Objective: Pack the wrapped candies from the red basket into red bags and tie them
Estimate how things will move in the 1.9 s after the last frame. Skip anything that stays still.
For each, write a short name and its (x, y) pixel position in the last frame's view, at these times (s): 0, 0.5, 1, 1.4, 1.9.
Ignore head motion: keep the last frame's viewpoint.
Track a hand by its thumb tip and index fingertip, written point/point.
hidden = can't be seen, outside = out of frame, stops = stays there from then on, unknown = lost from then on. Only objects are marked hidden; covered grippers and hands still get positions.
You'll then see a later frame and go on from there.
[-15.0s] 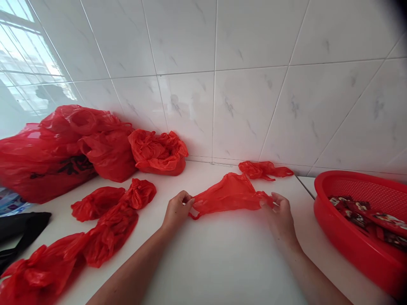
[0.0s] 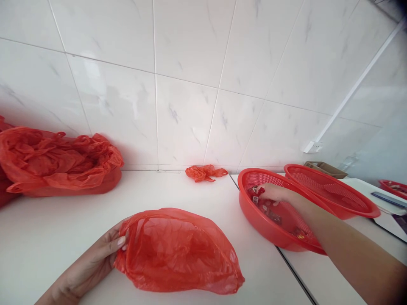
red plastic bag: hidden (182, 253) (179, 253) (185, 259) (171, 258)
handful of wrapped candies: (262, 200) (263, 195) (265, 188) (207, 230) (163, 241)

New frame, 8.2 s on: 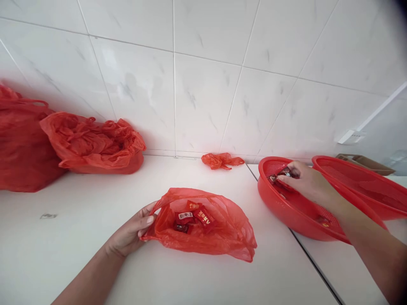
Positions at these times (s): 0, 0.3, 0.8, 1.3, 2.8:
red plastic bag: (202, 225) (199, 227) (191, 227) (195, 221) (201, 222)
small handful of wrapped candies: (282, 175) (231, 198) (199, 224) (199, 225) hidden
left hand: (155, 217)/(170, 203) (155, 218)/(171, 204) (155, 219)/(170, 206) (146, 208)/(158, 200) (171, 222)/(167, 224)
right hand: (280, 177)/(284, 177) (232, 201)/(229, 203) (207, 224)/(203, 220) (234, 222)/(225, 199) (234, 210)/(223, 208)

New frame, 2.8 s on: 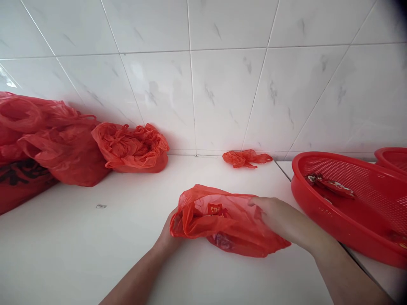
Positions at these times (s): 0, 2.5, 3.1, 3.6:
red plastic bag: (226, 223) (215, 201) (221, 200) (225, 201)
left hand: (195, 220)/(192, 222) (198, 206)/(197, 211) (187, 205)/(166, 184) (172, 168)/(169, 172)
right hand: (263, 214)/(249, 210) (239, 214)/(231, 199) (246, 202)/(238, 189) (246, 196)/(241, 185)

